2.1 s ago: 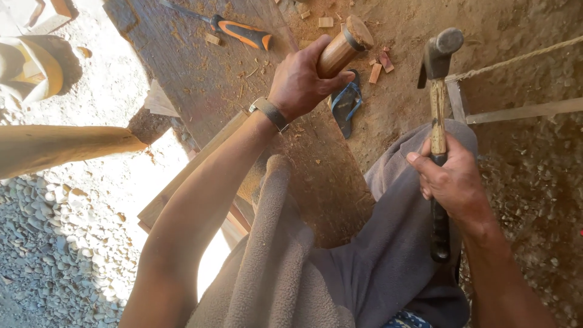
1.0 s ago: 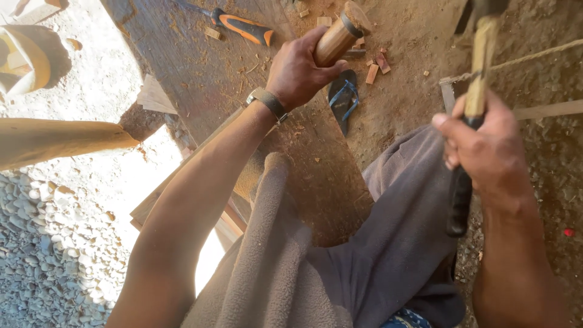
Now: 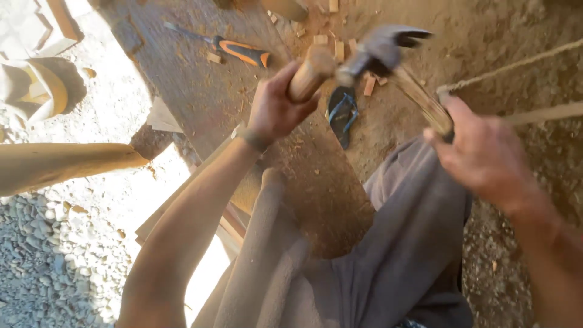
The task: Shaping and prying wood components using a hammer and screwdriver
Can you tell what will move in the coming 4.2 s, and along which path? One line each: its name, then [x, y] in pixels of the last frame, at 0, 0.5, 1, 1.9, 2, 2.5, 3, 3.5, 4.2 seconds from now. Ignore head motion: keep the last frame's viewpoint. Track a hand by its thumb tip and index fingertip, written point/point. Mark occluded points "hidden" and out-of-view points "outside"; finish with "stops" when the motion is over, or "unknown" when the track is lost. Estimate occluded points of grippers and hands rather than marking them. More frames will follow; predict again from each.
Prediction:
claw hammer with black grip: [428, 108] [415, 161] [385, 171] [313, 197] [314, 189] [341, 180] [324, 177] [305, 198] [348, 187]
wide chisel with wooden handle: [299, 91] [257, 114] [258, 118] [218, 138] [205, 128] [245, 119] [237, 120] [239, 121] [243, 122]
left hand: [318, 95]/[314, 66] [285, 119]/[263, 130] [282, 128]/[268, 132] [262, 134]/[273, 98] [263, 124]/[273, 99] [277, 132]/[265, 123] [273, 131]/[261, 122] [268, 137]/[274, 85] [274, 134]/[259, 131]
right hand: [427, 131]/[435, 123] [397, 178]/[411, 179] [380, 185]/[391, 186] [366, 185]/[358, 175] [360, 191]/[359, 175] [367, 190]/[371, 173] [358, 185]/[363, 169] [356, 162]/[351, 163] [373, 191]/[375, 164]

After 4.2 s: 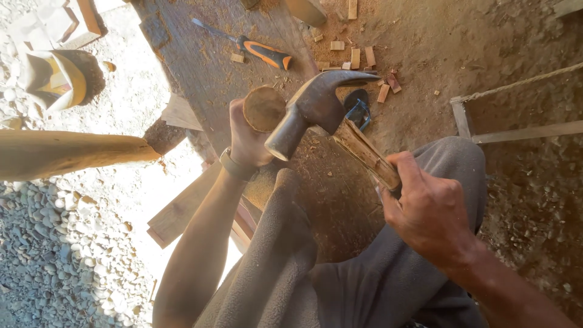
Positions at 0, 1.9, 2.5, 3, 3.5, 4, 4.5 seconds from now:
claw hammer with black grip: [375, 164] [345, 181] [353, 194] stops
wide chisel with wooden handle: [263, 115] [153, 248] [157, 236] [152, 181] [243, 101] [171, 134] [171, 134]
orange and black screwdriver: [245, 44] [245, 44] [245, 44] [245, 44] [245, 44] [267, 23] [288, 102]
wooden plank with tenon ends: [208, 188] [175, 203] [190, 200] [165, 227] stops
left hand: [297, 124]/[282, 120] [166, 213]/[170, 215] [182, 218]/[183, 215] [193, 162]/[179, 148] [294, 81]/[299, 68] [276, 21]/outside [291, 128]/[284, 115]
right hand: [386, 187]/[390, 160] [341, 185]/[331, 166] [289, 149]/[277, 121] [305, 135]/[300, 127] [369, 182]/[366, 170] [361, 166]/[358, 150] [306, 136]/[303, 133]

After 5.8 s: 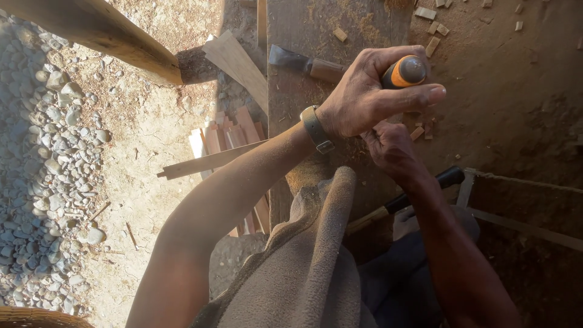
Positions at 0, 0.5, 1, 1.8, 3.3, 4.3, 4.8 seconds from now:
claw hammer with black grip: [387, 210] [387, 210] [387, 210] [416, 236] [522, 157] [471, 168] [486, 169]
orange and black screwdriver: [397, 82] [397, 83] [400, 95] [395, 99] hidden hidden hidden
left hand: [436, 99]/[419, 94] [435, 100]/[419, 94] [438, 118]/[421, 111] [435, 120]/[414, 120] [389, 136]/[410, 84] [419, 118]/[412, 118] [429, 140]/[432, 126]
right hand: [363, 132]/[367, 137] [363, 130]/[365, 135] [364, 139]/[368, 144] [407, 233]/[410, 219] [500, 160]/[513, 158] [485, 166]/[484, 161] [495, 178]/[502, 169]

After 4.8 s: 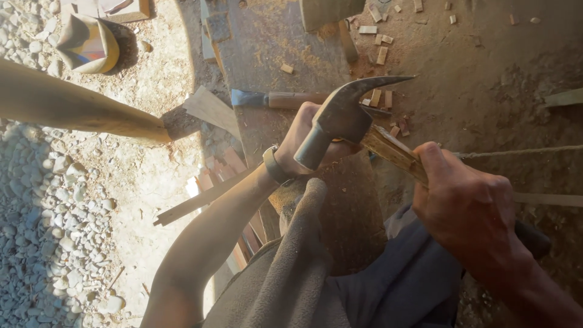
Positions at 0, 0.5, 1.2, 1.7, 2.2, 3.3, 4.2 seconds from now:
claw hammer with black grip: [412, 164] [409, 162] [409, 162] [421, 173] [412, 174] [421, 177] [409, 174]
left hand: [355, 152]/[355, 140] [358, 152]/[354, 141] [360, 153]/[357, 142] [354, 158]/[352, 148] [340, 167]/[338, 152] [354, 149]/[349, 141] [342, 161]/[342, 133]
right hand: [425, 169]/[426, 160] [424, 167]/[426, 161] [426, 169]/[426, 164] [423, 185]/[427, 176] [426, 177]/[423, 173] [421, 196]/[422, 173] [411, 177]/[418, 171]

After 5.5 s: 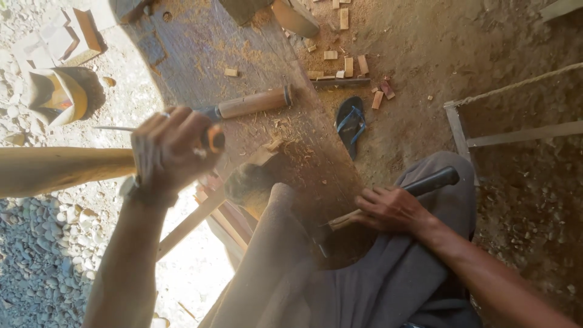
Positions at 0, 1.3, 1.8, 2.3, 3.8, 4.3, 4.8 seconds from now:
orange and black screwdriver: [173, 134] [428, 144] [446, 136] [441, 139] [388, 132] [373, 141] [385, 121]
wooden plank with tenon ends: [214, 202] [290, 176] [296, 177] [263, 201] [212, 180] [234, 184] [200, 196]
left hand: [218, 127]/[206, 136] [265, 172]/[264, 174] [291, 203]/[269, 177] [270, 171]/[283, 178] [200, 182]/[209, 171] [215, 184]/[230, 173] [196, 199]/[201, 194]
right hand: [353, 215]/[362, 199] [391, 171]/[387, 145] [405, 160]/[401, 141] [411, 160]/[399, 151] [359, 160]/[355, 138] [341, 167]/[338, 148] [357, 138]/[359, 125]

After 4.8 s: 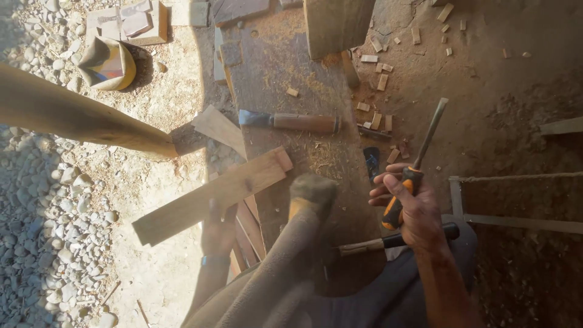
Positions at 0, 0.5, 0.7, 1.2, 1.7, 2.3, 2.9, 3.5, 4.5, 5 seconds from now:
claw hammer with black grip: [384, 242] [384, 242] [384, 242] [384, 242] [384, 242] [384, 242] [384, 242] [384, 242] [377, 253] [377, 288]
orange and black screwdriver: [414, 170] [380, 194] [360, 195] [350, 182] [346, 184] [345, 198] [335, 192] stops
wooden plank with tenon ends: [214, 197] [234, 191] [236, 185] [241, 191] [239, 191] [236, 200] [222, 187] [223, 188] [242, 197] [242, 197]
left hand: [211, 199]/[214, 196] [234, 201]/[240, 205] [227, 201]/[227, 210] [285, 195]/[306, 174] [318, 197]/[305, 155] [257, 218]/[232, 179] [201, 208]/[212, 174] [195, 209]/[214, 178] [253, 150]/[261, 125] [292, 125]/[299, 114]
right hand: [390, 176]/[392, 167] [379, 198]/[373, 188] [361, 200]/[358, 191] [340, 188]/[354, 178] [334, 191]/[350, 181] [327, 176]/[331, 172] [303, 152]/[305, 158] [302, 152]/[305, 160] [373, 248]/[366, 238] [364, 287]/[368, 281]

